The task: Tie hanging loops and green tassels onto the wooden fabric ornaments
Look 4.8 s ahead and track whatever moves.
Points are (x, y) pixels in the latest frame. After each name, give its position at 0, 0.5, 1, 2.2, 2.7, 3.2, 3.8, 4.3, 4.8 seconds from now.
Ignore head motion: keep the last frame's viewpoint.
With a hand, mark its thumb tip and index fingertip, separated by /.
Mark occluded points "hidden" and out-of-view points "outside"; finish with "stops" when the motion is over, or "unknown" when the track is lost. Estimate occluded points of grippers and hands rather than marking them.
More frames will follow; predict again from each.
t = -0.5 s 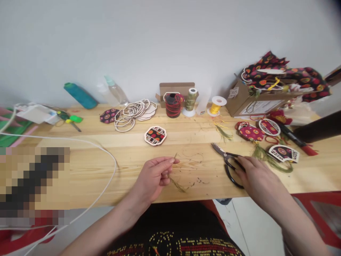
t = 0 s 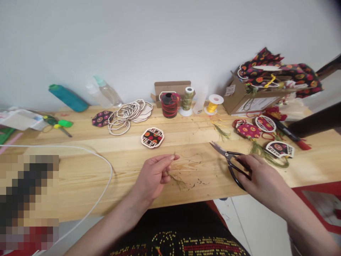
black-handled scissors: (232, 161) (213, 185) (204, 182) (214, 202) (239, 166) stops
green tassel thread bundle: (170, 171) (169, 171) (171, 176) (161, 162) (160, 155) (160, 165) (158, 162) (173, 160) (173, 160)
left hand: (176, 156)/(179, 157) (175, 156)/(177, 159) (178, 164)/(182, 165) (162, 150)/(164, 149) (160, 154)/(163, 151) (164, 155)/(168, 154) (160, 151)/(162, 149) (175, 154)/(180, 155) (173, 154)/(180, 155)
right hand: (234, 170)/(233, 163) (211, 187)/(203, 197) (200, 184)/(195, 193) (213, 210)/(219, 205) (241, 164)/(244, 167) (185, 162)/(185, 165) (193, 153)/(192, 156) (191, 158)/(188, 162) (183, 169)/(179, 174)

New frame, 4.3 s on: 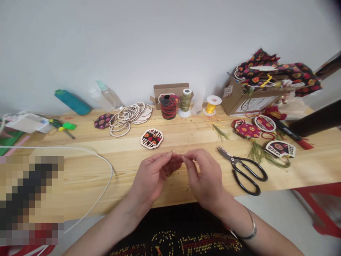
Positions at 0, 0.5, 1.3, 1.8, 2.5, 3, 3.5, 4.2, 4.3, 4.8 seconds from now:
green tassel thread bundle: (170, 159) (170, 159) (170, 161) (169, 162) (175, 163) (176, 163) (178, 162) (179, 163) (182, 164) (183, 160)
left hand: (173, 153)/(177, 154) (171, 153)/(177, 154) (170, 153)/(176, 156) (170, 155)/(173, 164) (177, 162)/(176, 177) (178, 163)/(180, 175) (180, 162)/(183, 171) (181, 165)/(183, 176) (181, 165)/(186, 172) (178, 164)/(184, 160)
right hand: (188, 157)/(185, 161) (180, 168)/(176, 173) (177, 170)/(174, 174) (181, 163)/(179, 158) (175, 163)/(174, 159) (176, 157)/(179, 165) (179, 154)/(178, 164) (180, 159)/(182, 165) (182, 155)/(185, 163) (194, 144)/(195, 154)

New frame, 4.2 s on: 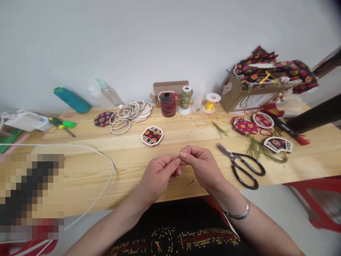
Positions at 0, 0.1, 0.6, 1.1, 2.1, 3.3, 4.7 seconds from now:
green tassel thread bundle: (180, 159) (182, 159) (183, 155) (176, 160) (175, 170) (179, 173) (178, 173)
left hand: (181, 160)/(183, 171) (182, 161)/(186, 168) (179, 160)/(184, 156) (182, 161)/(183, 172) (177, 160)/(179, 159) (182, 166)/(178, 175) (178, 163)/(181, 164)
right hand: (180, 154)/(182, 160) (182, 151)/(185, 158) (194, 139)/(195, 149) (180, 161)/(180, 167) (171, 204)/(170, 209) (180, 167)/(173, 160) (205, 156)/(202, 157)

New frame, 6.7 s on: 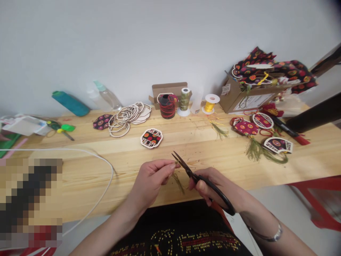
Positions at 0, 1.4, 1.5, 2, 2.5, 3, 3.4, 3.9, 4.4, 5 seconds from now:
black-handled scissors: (201, 181) (202, 202) (202, 206) (205, 203) (238, 165) (241, 157) stops
green tassel thread bundle: (176, 176) (167, 169) (168, 169) (163, 167) (161, 172) (161, 172) (161, 173) (165, 173) (166, 173) (176, 163)
left hand: (175, 165)/(180, 164) (163, 156)/(165, 154) (163, 156)/(165, 153) (162, 156)/(164, 154) (166, 156)/(169, 156) (166, 156)/(169, 155) (165, 156)/(167, 155) (170, 161)/(173, 159) (171, 160)/(173, 159) (178, 162)/(182, 161)
right hand: (195, 185)/(192, 191) (196, 232)/(214, 212) (196, 235)/(215, 215) (211, 252)/(210, 211) (234, 167)/(244, 174) (217, 170)/(215, 166) (195, 188)/(193, 190) (196, 174)/(196, 179) (200, 182)/(197, 185) (189, 162)/(187, 164)

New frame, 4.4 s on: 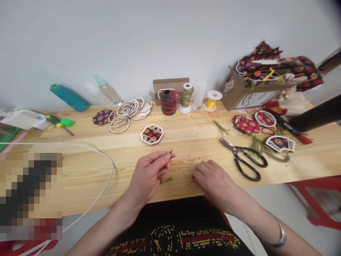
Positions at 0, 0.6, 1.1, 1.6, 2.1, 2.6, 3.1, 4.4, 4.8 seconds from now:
green tassel thread bundle: (166, 169) (176, 159) (175, 159) (176, 159) (178, 159) (179, 159) (180, 161) (172, 163) (169, 161)
left hand: (171, 156)/(174, 156) (178, 159)/(182, 157) (176, 158)/(181, 159) (178, 159)/(180, 158) (181, 160)/(184, 163) (180, 161)/(182, 166) (182, 164)/(185, 168) (176, 158)/(178, 155) (170, 153)/(172, 150)
right hand: (200, 179)/(197, 182) (189, 158)/(187, 161) (193, 150)/(188, 151) (186, 159)/(184, 161) (184, 155)/(183, 159) (185, 154)/(182, 151) (181, 160)/(183, 161) (184, 148)/(178, 147) (174, 155)/(163, 149)

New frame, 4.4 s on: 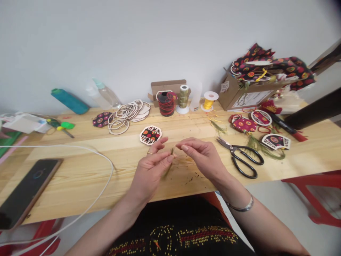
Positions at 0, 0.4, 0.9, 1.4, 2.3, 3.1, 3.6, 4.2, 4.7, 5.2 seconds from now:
black-handled scissors: (239, 152) (239, 152) (239, 152) (239, 152) (239, 152) (239, 152) (239, 152) (234, 151) (234, 154) (206, 171)
green tassel thread bundle: (170, 162) (166, 160) (166, 157) (168, 148) (172, 150) (180, 160) (175, 172) (169, 170) (165, 171) (164, 171)
left hand: (174, 157)/(176, 154) (167, 152)/(169, 150) (164, 151)/(165, 150) (152, 147)/(153, 145) (142, 152)/(147, 149) (182, 156)/(187, 162) (182, 160)/(184, 164) (177, 159)/(178, 160) (171, 157)/(172, 157) (170, 155)/(172, 154)
right hand: (181, 147)/(175, 146) (171, 154)/(161, 149) (170, 158)/(164, 161) (185, 147)/(185, 151) (195, 144)/(195, 149) (184, 155)/(184, 161) (184, 155)/(184, 159) (229, 150)/(228, 146) (238, 160)/(237, 150) (200, 183)/(207, 175)

